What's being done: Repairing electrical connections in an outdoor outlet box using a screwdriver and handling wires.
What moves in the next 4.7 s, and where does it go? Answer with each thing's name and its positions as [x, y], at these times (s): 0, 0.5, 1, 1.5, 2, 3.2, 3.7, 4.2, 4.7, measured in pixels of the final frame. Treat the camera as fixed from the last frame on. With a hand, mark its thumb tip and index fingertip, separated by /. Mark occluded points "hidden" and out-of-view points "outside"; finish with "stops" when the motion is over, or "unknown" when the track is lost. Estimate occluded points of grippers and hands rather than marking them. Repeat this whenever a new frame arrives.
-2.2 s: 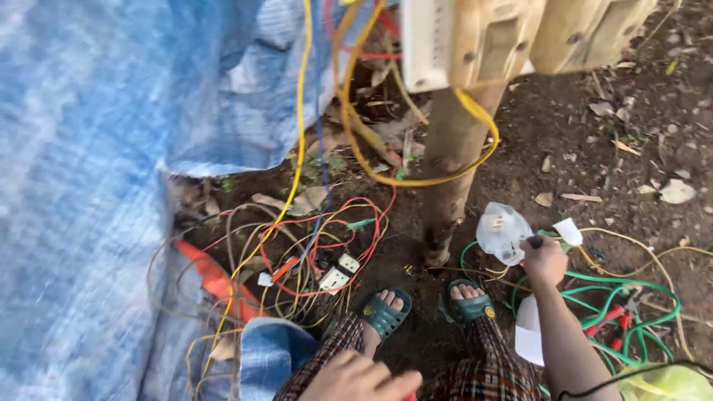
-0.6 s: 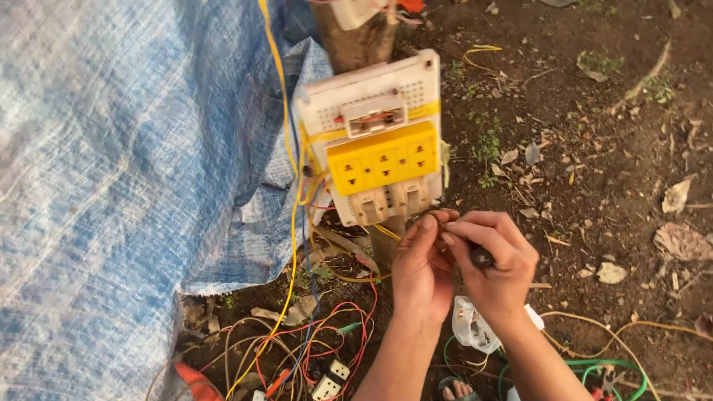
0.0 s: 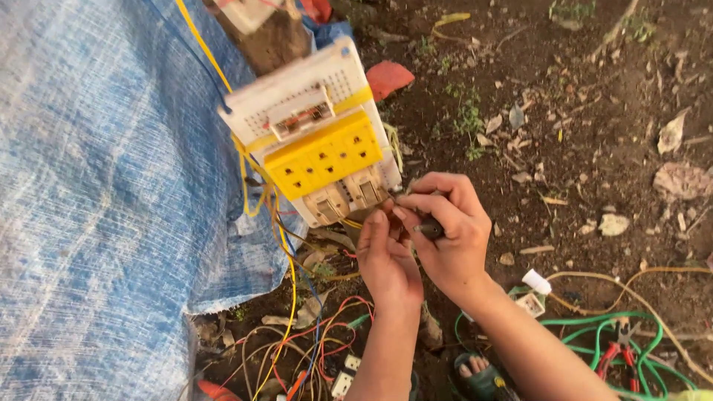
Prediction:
black-handled screwdriver: [430, 229] [428, 231] [419, 216] [425, 182] [467, 217] [425, 217] [425, 217] [421, 211] [414, 217]
left hand: [379, 216]/[391, 204] [376, 211]/[386, 196] [380, 207]/[381, 193] [381, 205]/[392, 195] [380, 202]/[396, 203] [393, 195]/[399, 199] [398, 193]/[405, 206] [395, 195]/[401, 216] [400, 193]/[403, 213]
right hand: [403, 200]/[404, 199] [401, 205]/[400, 203] [385, 195]/[391, 194] [384, 194]/[394, 181] [436, 227]/[440, 181] [437, 231]/[426, 197] [432, 238]/[437, 215] [429, 218]/[431, 197] [419, 229]/[430, 206]

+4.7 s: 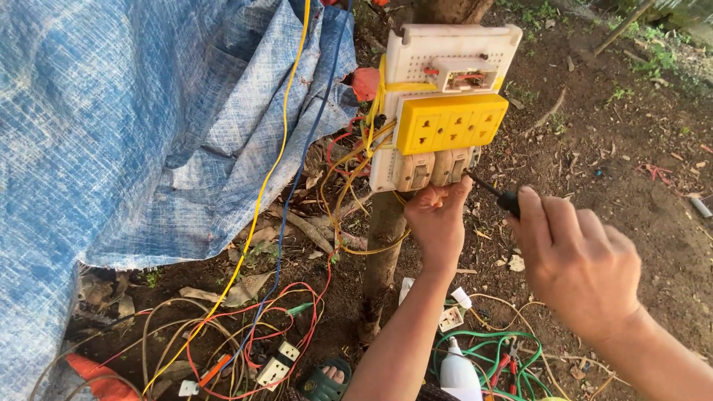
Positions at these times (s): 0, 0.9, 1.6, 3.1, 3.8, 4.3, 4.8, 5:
right hand: [509, 212]/[530, 194] [525, 214]/[533, 201] [543, 228]/[522, 209] [524, 209]/[532, 231] [511, 209]/[498, 206] [520, 208]/[517, 203] [526, 214]/[509, 215] [510, 213]/[511, 198]

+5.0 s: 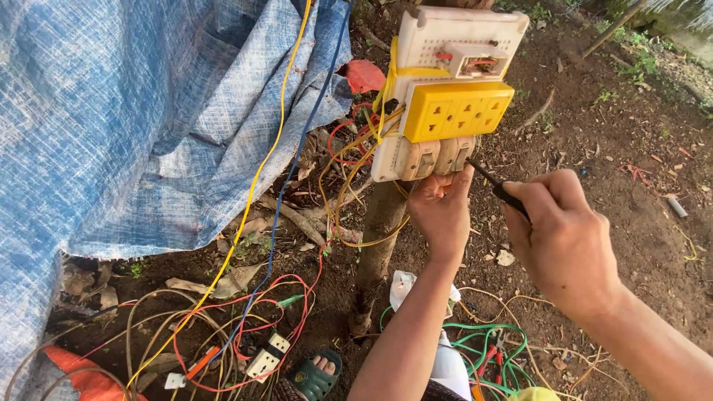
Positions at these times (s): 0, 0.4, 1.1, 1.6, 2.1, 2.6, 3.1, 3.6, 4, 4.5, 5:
black-handled screwdriver: [506, 194] [495, 189] [509, 198] [504, 196] [491, 187] [494, 197] [507, 197] [503, 187] [503, 191] [501, 188] [500, 186]
left hand: [470, 168]/[466, 183] [494, 183]/[509, 180] [439, 169]/[467, 176] [438, 169]/[469, 173] [490, 180]/[516, 179] [435, 181]/[464, 180] [430, 172]/[457, 168] stops
right hand: [511, 204]/[512, 190] [515, 205]/[514, 208] [519, 220]/[524, 188] [513, 215]/[509, 177] [515, 219]/[504, 182] [536, 226]/[500, 196] [513, 218]/[513, 184] [511, 201]/[508, 173] [514, 219]/[490, 185] [507, 200]/[494, 179] [509, 198]/[501, 175]

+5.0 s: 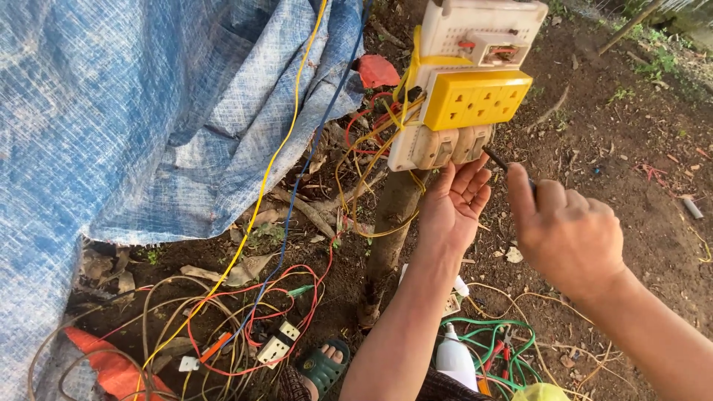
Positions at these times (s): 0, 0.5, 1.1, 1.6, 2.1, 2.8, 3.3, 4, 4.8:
right hand: [527, 188]/[519, 165] [521, 193]/[520, 171] [525, 195]/[507, 164] [516, 206]/[507, 167] [521, 185]/[532, 159] [526, 205]/[515, 169] [514, 197]/[513, 163] [522, 199]/[505, 166] [514, 191]/[511, 170]

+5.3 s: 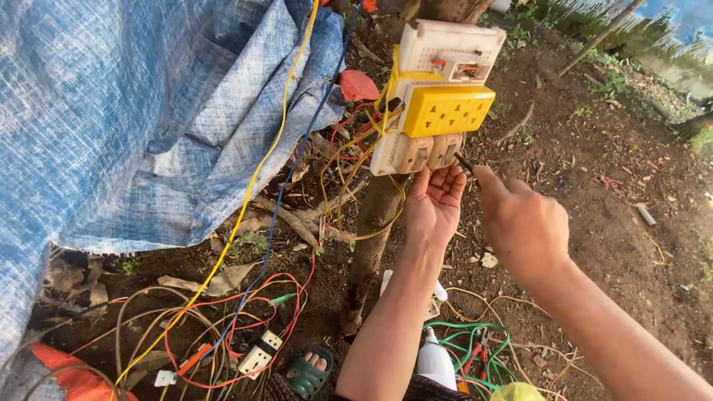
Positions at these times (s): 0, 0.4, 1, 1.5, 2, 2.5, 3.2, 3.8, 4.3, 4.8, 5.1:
black-handled screwdriver: [472, 172] [516, 208] [452, 279] [445, 283] [440, 282] [445, 287] [490, 211] [479, 193] stops
left hand: [423, 164]/[437, 164] [416, 171]/[428, 168] [440, 180]/[459, 149] [429, 169]/[447, 138] [444, 168]/[448, 132] [454, 166]/[438, 131] [482, 197]/[491, 187] [476, 181]/[485, 172] [474, 176]/[485, 169] [468, 176]/[488, 162] [477, 189]/[486, 164]
right hand: [493, 197]/[480, 172] [507, 221]/[516, 188] [443, 295]/[456, 262] [440, 298]/[446, 273] [440, 300]/[442, 272] [451, 300]/[446, 275] [489, 216]/[494, 194] [479, 206]/[484, 177] [476, 204]/[481, 174] [514, 211]/[492, 191] [488, 215]/[495, 195]

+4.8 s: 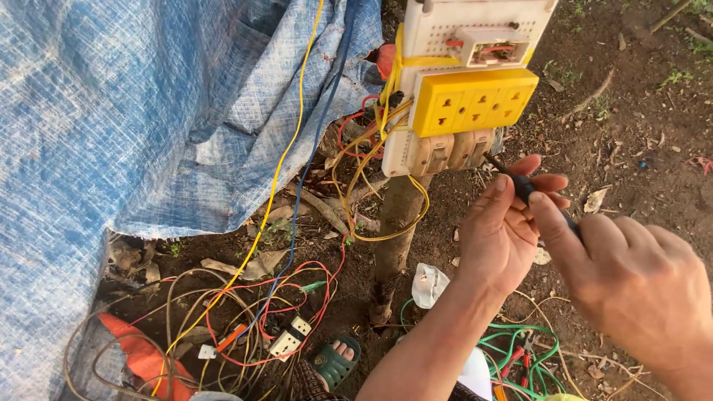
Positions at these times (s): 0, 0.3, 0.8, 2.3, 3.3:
left hand: [507, 180]/[536, 163] [519, 197]/[533, 165] [522, 182]/[535, 173] [461, 161]/[485, 151] [461, 161]/[482, 148]
right hand: [568, 226]/[539, 200] [532, 229]/[543, 205] [544, 227]/[540, 195] [523, 229]/[537, 180] [530, 193]/[516, 168]

